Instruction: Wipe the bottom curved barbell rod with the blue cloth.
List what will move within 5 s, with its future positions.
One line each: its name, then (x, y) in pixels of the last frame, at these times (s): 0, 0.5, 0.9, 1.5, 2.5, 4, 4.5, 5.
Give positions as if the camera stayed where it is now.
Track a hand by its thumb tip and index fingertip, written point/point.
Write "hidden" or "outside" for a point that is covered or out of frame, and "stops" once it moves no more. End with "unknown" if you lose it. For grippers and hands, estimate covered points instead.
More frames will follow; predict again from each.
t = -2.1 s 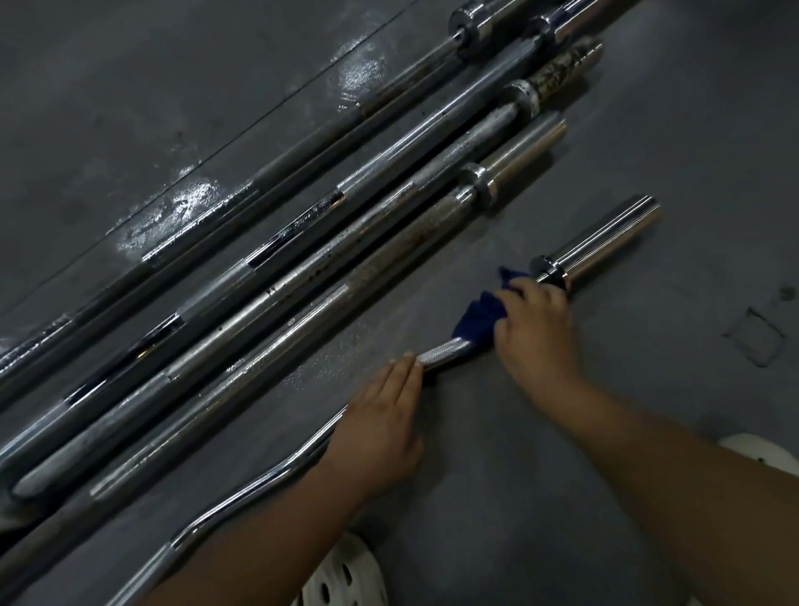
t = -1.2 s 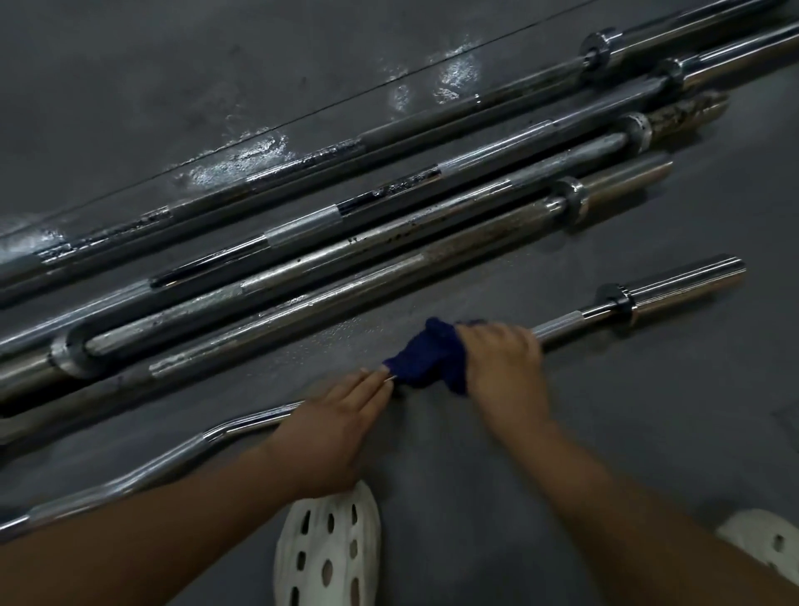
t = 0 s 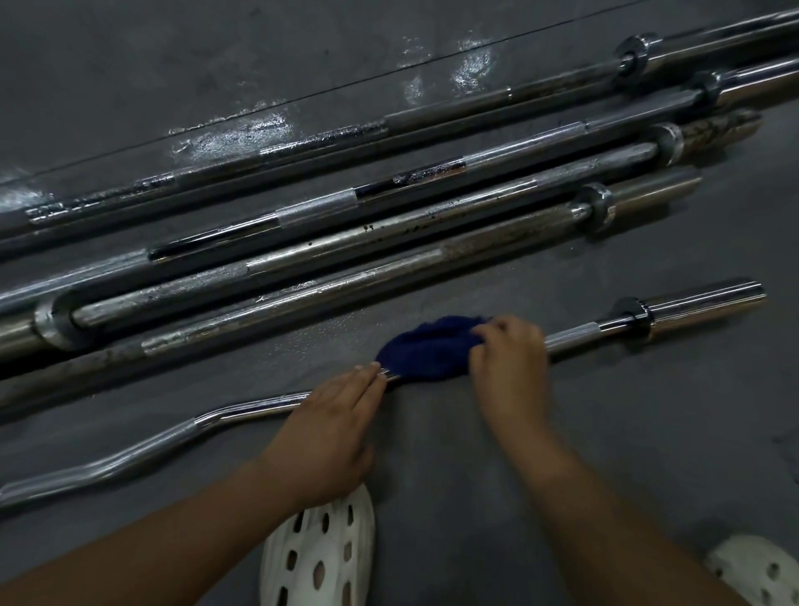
blue cloth: (431, 349) (400, 344) (417, 348) (432, 354) (389, 349) (290, 394) (257, 399) (306, 400)
left hand: (364, 452)/(376, 380) (368, 450)/(376, 382) (337, 463)/(345, 395) (283, 483)/(297, 372) (225, 474)/(243, 398) (207, 486)/(213, 415) (206, 485)/(211, 415) (220, 488)/(230, 418)
right hand: (481, 351)/(475, 337) (411, 393)/(396, 357) (437, 381)/(428, 349) (439, 337)/(436, 325) (402, 393)/(395, 360) (307, 412)/(303, 381) (279, 432)/(265, 401) (316, 401)/(309, 367)

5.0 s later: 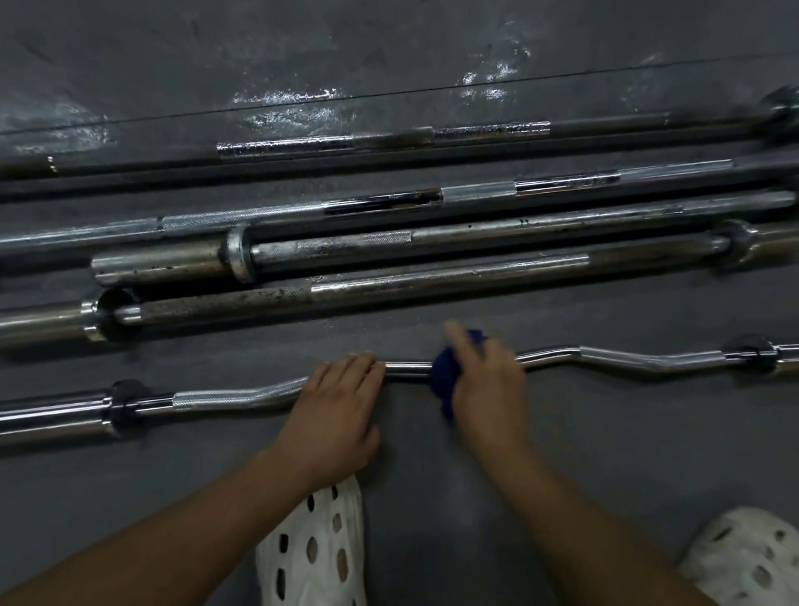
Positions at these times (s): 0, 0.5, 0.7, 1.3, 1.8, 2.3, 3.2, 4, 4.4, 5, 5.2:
blue cloth: (449, 370) (499, 367) (472, 367) (489, 382) (459, 381) (447, 367) (416, 363) (452, 381) (412, 365) (419, 395) (444, 416)
left hand: (370, 434)/(373, 373) (386, 437)/(403, 367) (391, 441)/(404, 369) (394, 441)/(401, 371) (396, 441)/(404, 370) (393, 444)/(400, 376) (386, 436)/(394, 366) (353, 444)/(359, 376) (344, 455)/(349, 383) (297, 470)/(309, 374) (240, 495)/(254, 382)
right hand: (461, 373)/(454, 340) (525, 372)/(520, 346) (497, 378)/(483, 347) (508, 369)/(510, 368) (481, 376)/(479, 370) (456, 364)/(460, 366) (424, 396)/(415, 367) (469, 379)/(463, 362) (407, 380)/(399, 362) (450, 373)/(459, 331) (495, 374)/(468, 365)

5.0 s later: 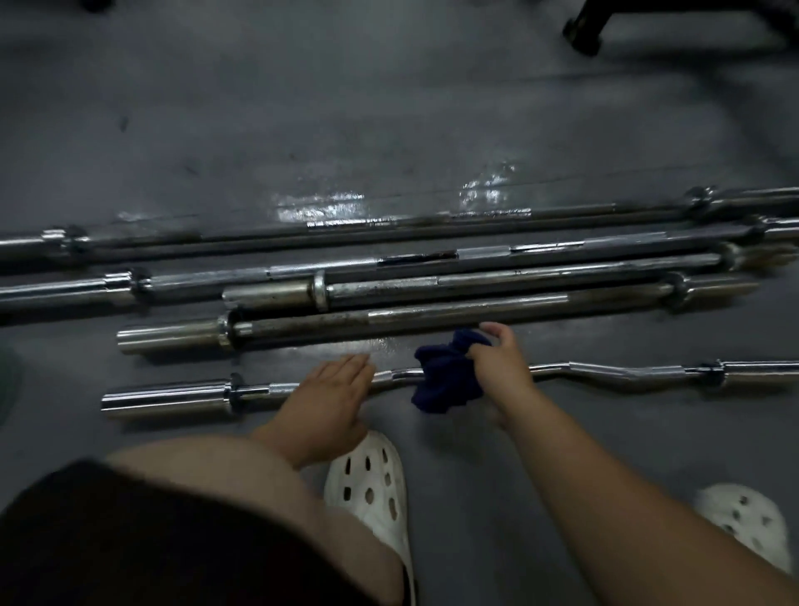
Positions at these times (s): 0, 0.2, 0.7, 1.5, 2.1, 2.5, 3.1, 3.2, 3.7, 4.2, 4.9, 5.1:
blue cloth: (449, 371) (469, 353) (445, 363) (431, 359) (451, 372) (472, 375) (437, 357) (413, 364) (416, 367) (389, 382) (368, 380) (383, 390)
left hand: (367, 417)/(375, 355) (344, 404)/(356, 335) (299, 409)/(327, 363) (310, 425)/(325, 387) (312, 437)/(325, 392) (310, 437)/(327, 390) (315, 439)/(326, 394) (315, 439)/(327, 393) (313, 439)/(327, 390) (312, 429)/(326, 390) (308, 425)/(320, 393) (304, 427)/(319, 391)
right hand: (470, 353)/(475, 326) (497, 324)/(481, 320) (449, 350)/(441, 343) (427, 379)/(430, 362) (460, 393)/(459, 365) (476, 393)/(486, 363) (432, 355)/(440, 362) (416, 368)/(418, 366) (410, 397)/(412, 369) (400, 382)/(400, 360) (373, 400)/(372, 373) (381, 394)/(396, 380)

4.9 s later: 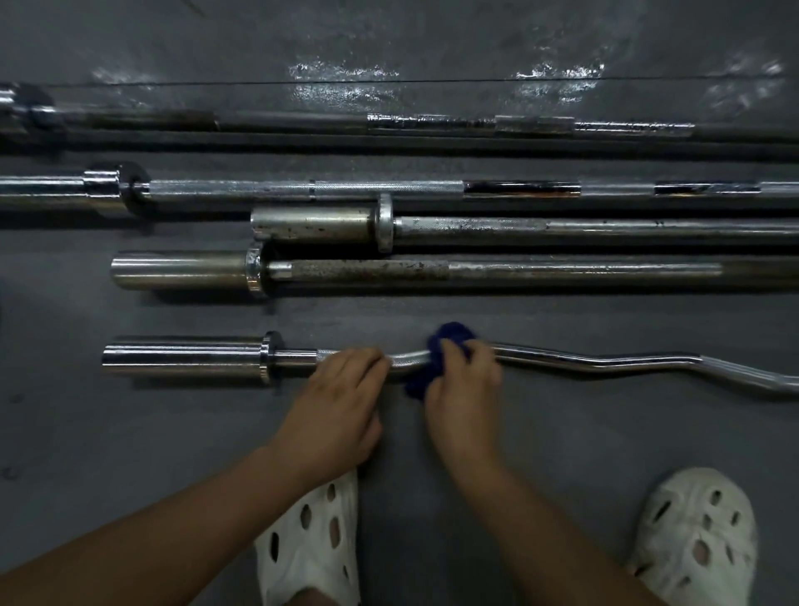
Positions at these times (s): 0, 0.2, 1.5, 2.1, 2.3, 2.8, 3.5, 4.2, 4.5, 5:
blue cloth: (441, 355) (459, 370) (415, 351) (452, 361) (490, 398) (453, 371) (295, 352) (288, 363) (275, 355) (373, 357)
left hand: (369, 414)/(381, 368) (364, 415)/(380, 367) (361, 418)/(376, 364) (291, 437)/(312, 354) (244, 467)/(278, 367) (248, 425)/(287, 358) (260, 396)/(277, 348) (244, 417)/(263, 346) (253, 418)/(266, 350) (252, 420)/(264, 347)
right hand: (446, 382)/(445, 346) (457, 375)/(478, 360) (428, 378)/(420, 340) (487, 352)/(472, 347) (527, 401)/(492, 375) (471, 363)/(474, 323) (310, 396)/(293, 352) (291, 384)/(298, 353) (271, 378)/(287, 366) (369, 390)/(386, 351)

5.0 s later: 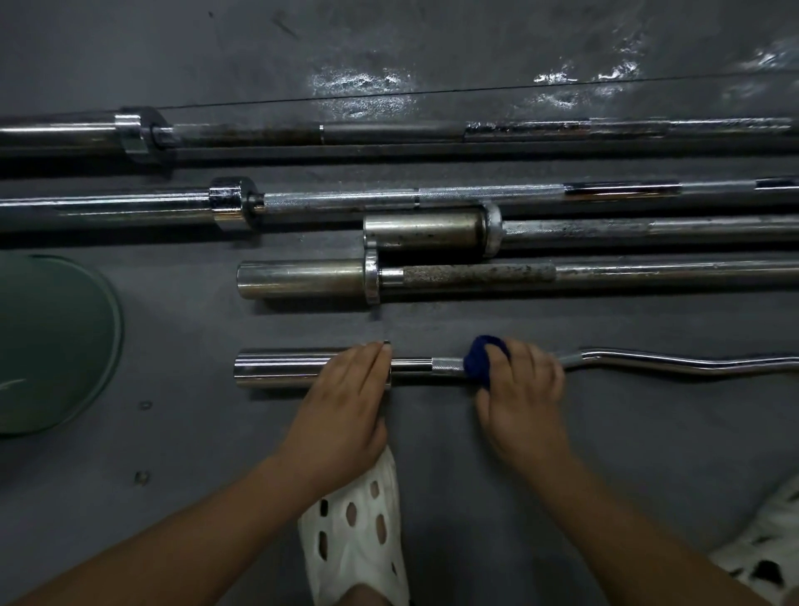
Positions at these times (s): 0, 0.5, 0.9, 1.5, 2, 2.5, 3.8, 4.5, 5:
blue cloth: (483, 359) (404, 334) (424, 334) (406, 391) (479, 389) (466, 373) (453, 400) (574, 379) (700, 380)
curved chrome barbell: (712, 367) (707, 359) (708, 361) (712, 393) (706, 392) (702, 382) (709, 398) (722, 402) (722, 402)
left hand: (376, 422)/(383, 351) (369, 402)/(380, 332) (375, 397)/(385, 330) (385, 426)/(388, 370) (383, 427)/(390, 369) (379, 415)/(389, 351) (420, 434)/(432, 378) (464, 411)/(481, 347) (585, 436)/(611, 328)
right hand: (484, 392)/(494, 353) (420, 369)/(415, 327) (432, 355)/(431, 326) (417, 434)/(408, 388) (477, 430)/(488, 382) (481, 389)/(470, 366) (478, 440)/(464, 385) (593, 364)/(575, 324) (722, 379)/(692, 342)

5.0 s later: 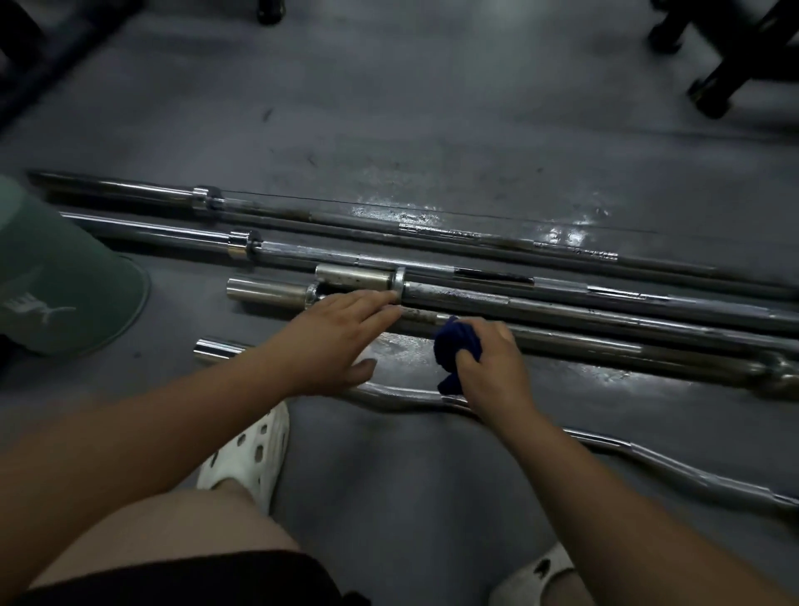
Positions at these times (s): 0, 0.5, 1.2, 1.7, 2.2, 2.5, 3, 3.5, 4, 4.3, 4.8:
blue cloth: (454, 351) (584, 398) (468, 387) (511, 391) (598, 421) (513, 428) (569, 408) (566, 421) (605, 423) (596, 434) (757, 498)
left hand: (373, 362)/(397, 306) (481, 415)/(506, 337) (450, 430)/(446, 394) (475, 453)/(480, 407) (481, 464)/(490, 416) (485, 461)/(489, 417) (480, 470)/(488, 420) (503, 474)/(511, 426) (514, 476)/(524, 426) (547, 462)/(561, 403) (629, 465)/(653, 393)
right hand: (465, 352)/(450, 327) (598, 395)/(580, 364) (452, 433)/(447, 417) (519, 434)/(508, 422) (615, 441)/(621, 416) (523, 457)/(520, 438) (568, 444)/(564, 422) (558, 456)/(546, 426) (593, 444)/(600, 429) (607, 431)/(611, 401) (786, 503)/(765, 482)

